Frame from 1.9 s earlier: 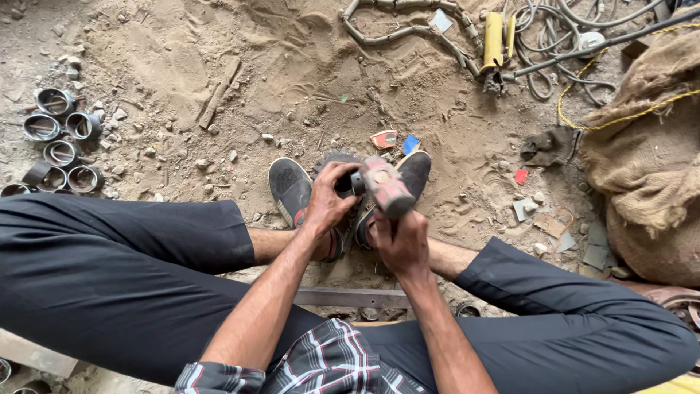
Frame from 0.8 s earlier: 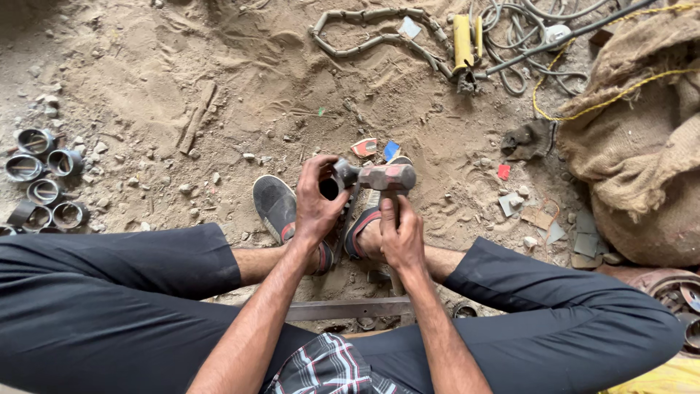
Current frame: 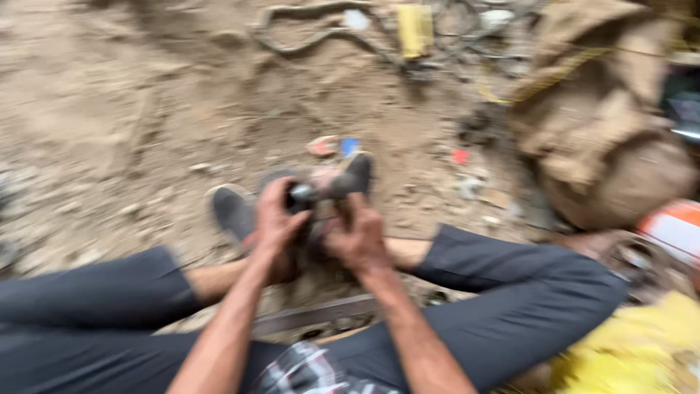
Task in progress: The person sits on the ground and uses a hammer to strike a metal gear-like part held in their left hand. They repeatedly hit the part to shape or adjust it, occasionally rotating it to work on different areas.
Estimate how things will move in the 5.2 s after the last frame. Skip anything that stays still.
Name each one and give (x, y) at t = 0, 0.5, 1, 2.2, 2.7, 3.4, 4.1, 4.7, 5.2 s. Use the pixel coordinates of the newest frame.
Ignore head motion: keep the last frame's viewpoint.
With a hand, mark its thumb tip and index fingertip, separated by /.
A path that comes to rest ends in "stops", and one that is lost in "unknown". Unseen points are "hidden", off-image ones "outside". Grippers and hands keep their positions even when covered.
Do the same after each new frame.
ball-peen hammer with wooden handle: (338, 188) (318, 185) (342, 185) (336, 187) (334, 188) (334, 187) (338, 186) (329, 176) (314, 185)
short steel ring sleeve: (299, 196) (289, 195) (273, 176) (304, 191) (303, 190) (292, 183) (285, 179) (291, 184) (285, 184)
left hand: (309, 211)/(295, 179) (305, 207)/(293, 177) (291, 177)/(268, 167) (312, 200)/(292, 170) (312, 199)/(292, 171) (305, 192)/(284, 168) (299, 186)/(279, 167) (306, 194)/(283, 162) (300, 195)/(281, 165)
right hand: (329, 209)/(337, 198) (318, 207)/(334, 201) (340, 202)/(354, 209) (337, 209)/(353, 216) (336, 210)/(352, 216) (336, 210)/(352, 216) (338, 209)/(350, 219) (325, 198)/(336, 198) (315, 208)/(331, 201)

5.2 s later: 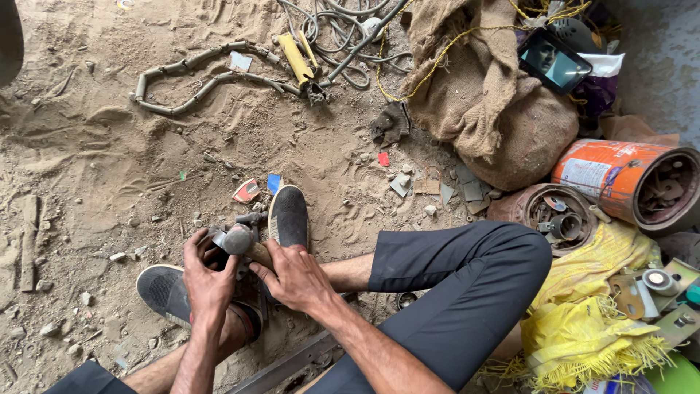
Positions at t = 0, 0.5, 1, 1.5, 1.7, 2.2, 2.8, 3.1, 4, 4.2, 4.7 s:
ball-peen hammer with wooden handle: (244, 242) (242, 247) (243, 245) (240, 247) (243, 246) (255, 241) (255, 242) (252, 248) (228, 259) (235, 254) (242, 249)
short steel ring sleeve: (218, 248) (218, 252) (221, 255) (218, 256) (220, 256) (228, 256) (230, 257) (233, 260) (217, 265) (219, 262) (222, 258)
left hand: (238, 253)/(208, 231) (238, 252)/(219, 226) (239, 258)/(220, 228) (242, 258)/(221, 227) (242, 260)/(222, 231) (245, 263)/(219, 237) (244, 266)/(225, 241) (246, 266)/(226, 242) (234, 270)/(214, 244) (239, 269)/(215, 244) (241, 266)/(215, 242)
right hand: (252, 266)/(268, 250) (251, 269)/(270, 251) (252, 267)/(268, 249) (252, 270)/(264, 249) (251, 269)/(264, 241) (255, 268)/(271, 253) (256, 266)/(268, 258) (254, 270)/(268, 261) (239, 280)/(254, 261) (241, 277)/(257, 257) (247, 271)/(263, 250)

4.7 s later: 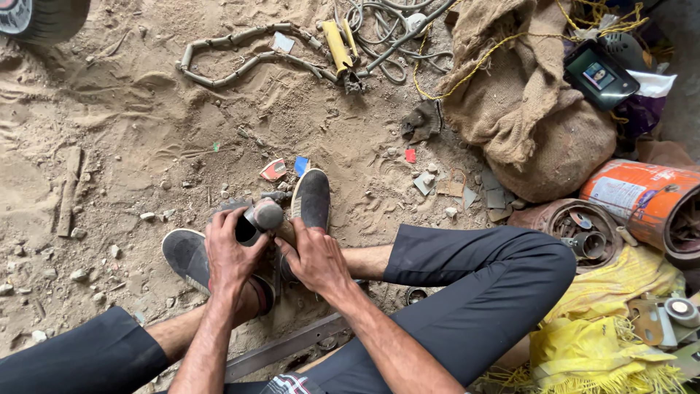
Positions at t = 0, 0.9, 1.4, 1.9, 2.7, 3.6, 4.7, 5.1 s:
ball-peen hammer with wooden handle: (271, 219) (269, 221) (266, 222) (258, 230) (268, 217) (271, 216) (265, 221) (267, 215)

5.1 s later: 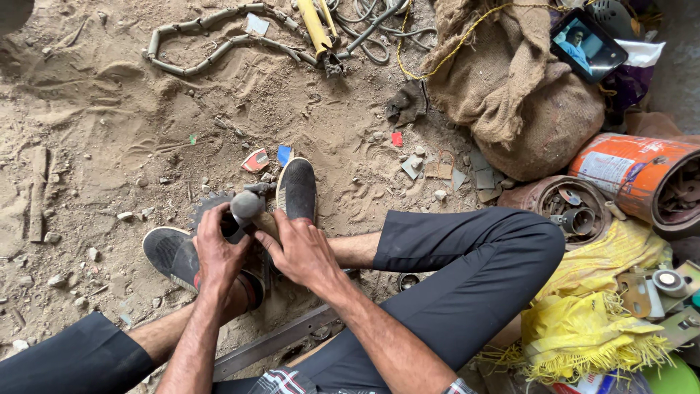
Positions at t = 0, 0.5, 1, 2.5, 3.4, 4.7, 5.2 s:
ball-peen hammer with wooden handle: (252, 211) (268, 198) (273, 198) (252, 212) (242, 217) (239, 221) (245, 220)
right hand: (258, 233)/(275, 218) (269, 221)/(279, 218) (267, 219)/(282, 210) (255, 237)/(274, 223) stops

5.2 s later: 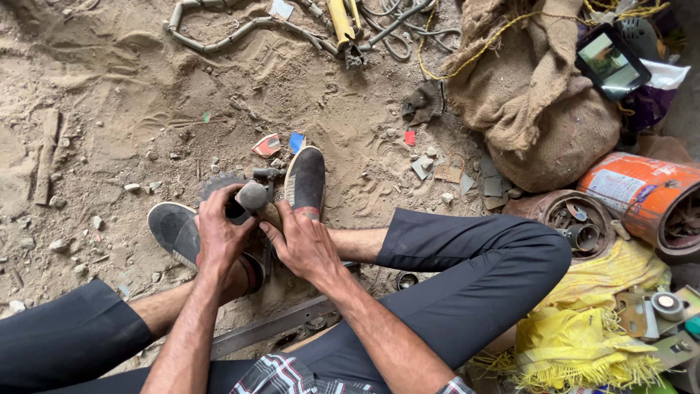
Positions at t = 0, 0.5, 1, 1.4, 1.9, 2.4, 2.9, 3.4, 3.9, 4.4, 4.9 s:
ball-peen hammer with wooden handle: (258, 201) (259, 197) (262, 191) (264, 191) (267, 191) (270, 189) (254, 200) (253, 199) (281, 181) (292, 194) (294, 188)
short steel ring sleeve: (237, 208) (239, 208) (242, 206) (243, 207) (240, 206) (241, 204) (238, 208) (237, 207) (229, 187) (250, 178) (250, 176)
left hand: (257, 221)/(241, 189) (258, 221)/(236, 188) (260, 222)/(236, 185) (259, 223)/(237, 187) (261, 219)/(238, 191) (262, 216)/(237, 195) (256, 216)/(232, 198) (257, 215)/(233, 193) (244, 193)/(216, 176) (264, 195)/(237, 164) (253, 184)/(246, 158)
right hand: (264, 223)/(278, 206) (265, 219)/(281, 204) (265, 215)/(281, 200) (267, 213)/(282, 201) (270, 214)/(284, 201) (271, 211)/(284, 198) (261, 221)/(277, 202) (261, 222)/(277, 204) (280, 204)/(289, 202) (289, 218)/(306, 215) (291, 212)/(303, 210)

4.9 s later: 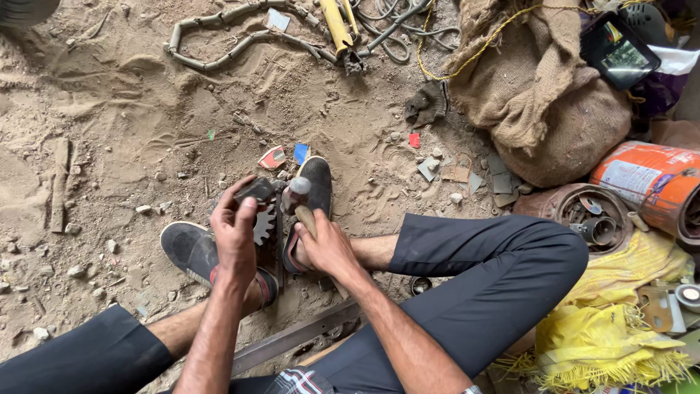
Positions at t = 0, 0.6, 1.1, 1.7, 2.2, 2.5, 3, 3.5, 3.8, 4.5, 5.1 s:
ball-peen hammer with wooden handle: (299, 200) (308, 190) (313, 188) (310, 187) (280, 195) (277, 200) (269, 206) (267, 210) stops
short steel ring sleeve: (255, 194) (262, 193) (270, 199) (260, 198) (247, 206) (245, 208) (244, 213) stops
left hand: (258, 201)/(250, 176) (281, 207)/(251, 177) (285, 215)/(257, 178) (274, 207)/(244, 175) (263, 211)/(240, 190) (263, 211)/(242, 191) (263, 217)/(247, 190) (269, 217)/(250, 189) (268, 217)/(246, 187) (268, 220)/(246, 188) (264, 222)/(245, 191)
right hand: (297, 225)/(309, 222) (311, 216)/(325, 207) (316, 218)/(323, 207) (309, 214)/(325, 208) (290, 224)/(301, 216) (284, 227)/(296, 209) (283, 232)/(294, 208) (280, 235)/(292, 211) (278, 236)/(289, 213) stops

